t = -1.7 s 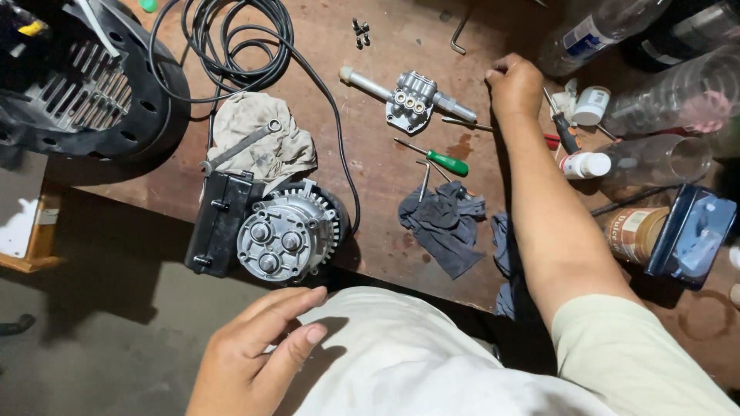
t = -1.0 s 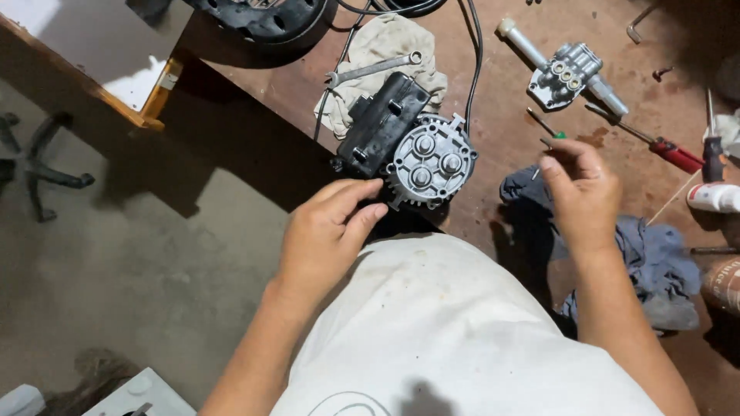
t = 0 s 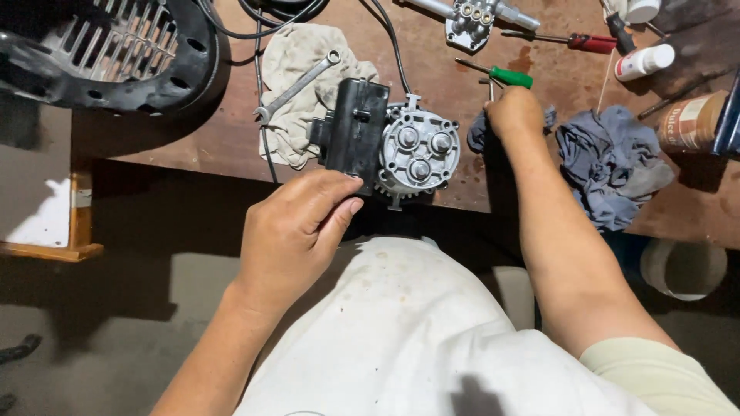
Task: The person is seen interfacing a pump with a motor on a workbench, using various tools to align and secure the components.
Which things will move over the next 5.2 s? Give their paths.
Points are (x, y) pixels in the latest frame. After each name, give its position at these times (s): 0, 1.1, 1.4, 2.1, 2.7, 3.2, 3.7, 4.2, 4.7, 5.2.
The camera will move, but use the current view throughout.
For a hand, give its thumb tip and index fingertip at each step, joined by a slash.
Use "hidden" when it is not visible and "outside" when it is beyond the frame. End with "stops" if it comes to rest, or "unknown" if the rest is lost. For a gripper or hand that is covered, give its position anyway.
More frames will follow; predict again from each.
L-shaped steel hex key: (491, 91) (465, 76) (477, 86) (467, 96) (458, 103) (482, 88) (462, 104) (462, 109) (462, 113) (462, 118)
left hand: (356, 198)/(361, 184) (459, 90)/(470, 74) (486, 100)/(490, 91) (491, 121)/(493, 104) (458, 117)/(465, 70) (483, 85)/(505, 41) (470, 108)/(476, 87) (457, 108)/(418, 155) (470, 119)/(457, 131) (505, 122)/(475, 97)
right hand: (487, 106)/(501, 105) (453, 89)/(470, 80) (469, 105)/(474, 106) (462, 109)/(469, 132) (440, 122)/(456, 120) (468, 124)/(458, 118) (446, 117)/(443, 112) (443, 131)/(437, 120) (446, 133)/(437, 117) (441, 124)/(434, 117)

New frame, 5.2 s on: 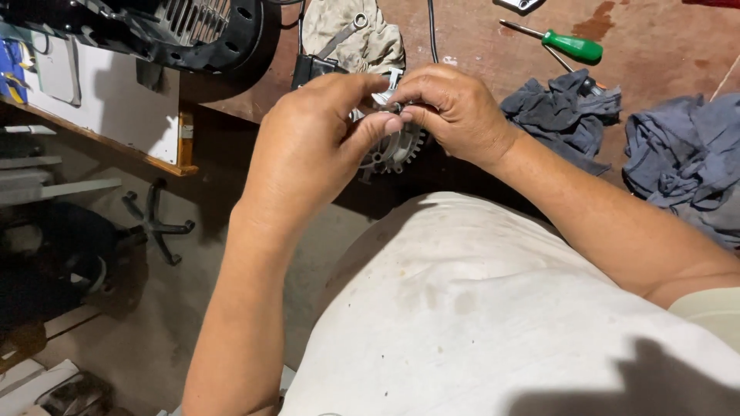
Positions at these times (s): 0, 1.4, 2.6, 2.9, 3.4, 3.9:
L-shaped steel hex key: (376, 106) hidden (320, 158) (319, 137) (305, 50) hidden
short dark socket bolt: (397, 107) (398, 105) outside outside stops
left hand: (399, 118)/(383, 86) (383, 86)/(380, 90) (295, 180)/(306, 164) (305, 157)/(314, 128) (313, 76)/(299, 74) (308, 82)/(314, 79)
right hand: (398, 107)/(391, 99) (403, 108)/(389, 97) outside outside (327, 78)/(332, 70) (329, 80)/(336, 73)

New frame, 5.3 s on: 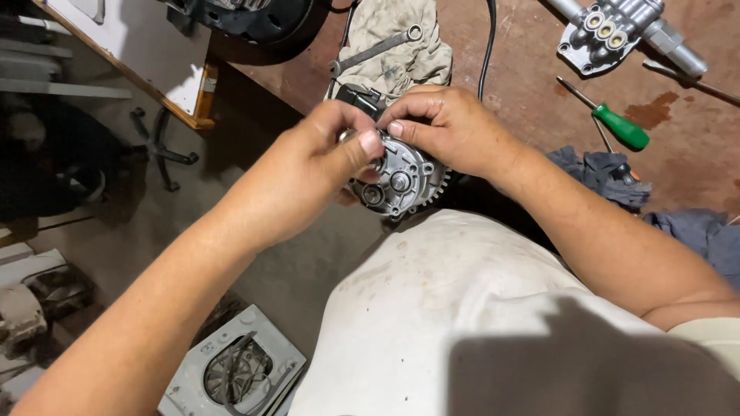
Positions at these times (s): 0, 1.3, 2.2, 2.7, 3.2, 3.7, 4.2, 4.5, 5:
L-shaped steel hex key: (356, 132) (358, 140) (354, 138) (360, 141) (360, 142) (353, 147) (345, 143) (347, 149) (349, 157)
left hand: (378, 136)/(370, 144) (351, 139)/(331, 157) (346, 89)/(357, 136) (329, 152)/(352, 127) (366, 167)/(331, 161) (330, 162)/(355, 137) (356, 151)/(378, 126) (349, 115)/(316, 149) (348, 150)/(355, 140)

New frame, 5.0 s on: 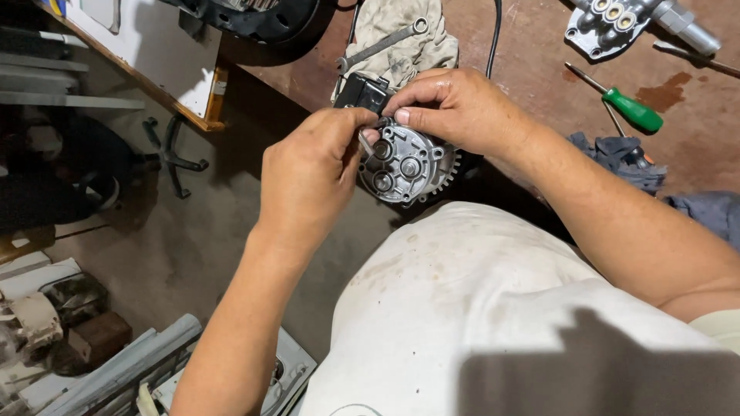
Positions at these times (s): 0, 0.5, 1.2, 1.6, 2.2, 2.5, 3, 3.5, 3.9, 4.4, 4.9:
L-shaped steel hex key: (364, 139) (354, 124) (300, 192) (277, 193) (250, 180) (261, 177) (285, 190) (297, 207) (320, 202) (406, 214) (419, 210)
short dark socket bolt: (386, 120) (385, 117) (370, 123) (335, 130) (323, 125) (383, 114) (679, 94) outside outside outside hidden
left hand: (363, 132)/(370, 121) (363, 126)/(353, 141) (289, 194)/(294, 194) (268, 189)/(275, 191) (241, 173)/(249, 179) (248, 168)/(260, 174) (270, 179)/(276, 184) (279, 196)/(283, 199) (300, 196)/(305, 195) (402, 220)/(396, 204) (423, 195)/(405, 199)
right hand: (397, 118)/(386, 114) (397, 116)/(385, 111) (391, 110)/(422, 107) (391, 114)/(415, 116) (397, 109)/(423, 122) (480, 102)/(478, 112) (702, 104)/(709, 78) outside outside (409, 234)/(424, 207) (412, 229)/(418, 215)

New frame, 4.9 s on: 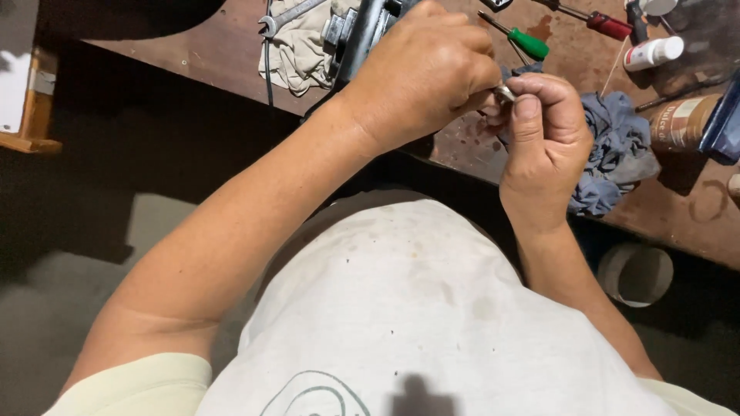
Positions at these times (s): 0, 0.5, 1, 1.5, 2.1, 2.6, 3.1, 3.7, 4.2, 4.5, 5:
L-shaped steel hex key: (504, 91) (510, 86) (510, 102) (473, 115) (475, 112) (475, 113) (476, 113) (477, 116) (493, 130) (493, 128) (494, 81)
left hand: (482, 89)/(468, 98) (436, 93)/(481, 11) (447, 105)/(481, 16) (441, 100)/(479, 18) (467, 114)/(481, 15) (465, 114)/(480, 19) (468, 115)/(480, 17) (468, 118)/(480, 21) (455, 125)/(476, 12) (446, 75)/(475, 19) (442, 123)/(468, 17)
right hand: (527, 96)/(515, 89) (543, 96)/(501, 79) (477, 96)/(466, 96) (492, 126)/(484, 115) (485, 121)/(484, 114) (475, 123)/(484, 124) (475, 123)/(477, 123) (480, 125)/(478, 116) (519, 146)/(505, 140) (535, 147)/(503, 135) outside/(468, 36)

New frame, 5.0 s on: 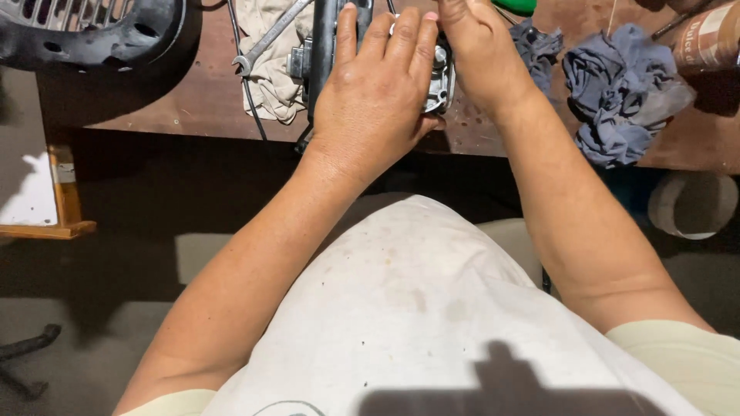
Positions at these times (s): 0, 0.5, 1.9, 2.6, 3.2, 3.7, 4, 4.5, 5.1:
L-shaped steel hex key: (475, 71) (466, 14) (466, 135) (443, 115) (467, 105) (453, 107) (461, 126) (461, 121) (463, 68)
left hand: (433, 122)/(431, 12) (435, 121)/(434, 6) (462, 102)/(456, 90) (447, 70)/(434, 42) (453, 73)/(445, 43) (450, 72)/(442, 39) (447, 91)/(437, 43) (402, 126)/(448, 34) (404, 127)/(448, 30)
right hand: outside/(437, 30) (462, 14)/(469, 32) (495, 96)/(485, 84) (458, 114)/(459, 124) (463, 114)/(474, 133) (439, 131)/(454, 127) (445, 144)/(461, 149) (478, 97)/(470, 73) outside

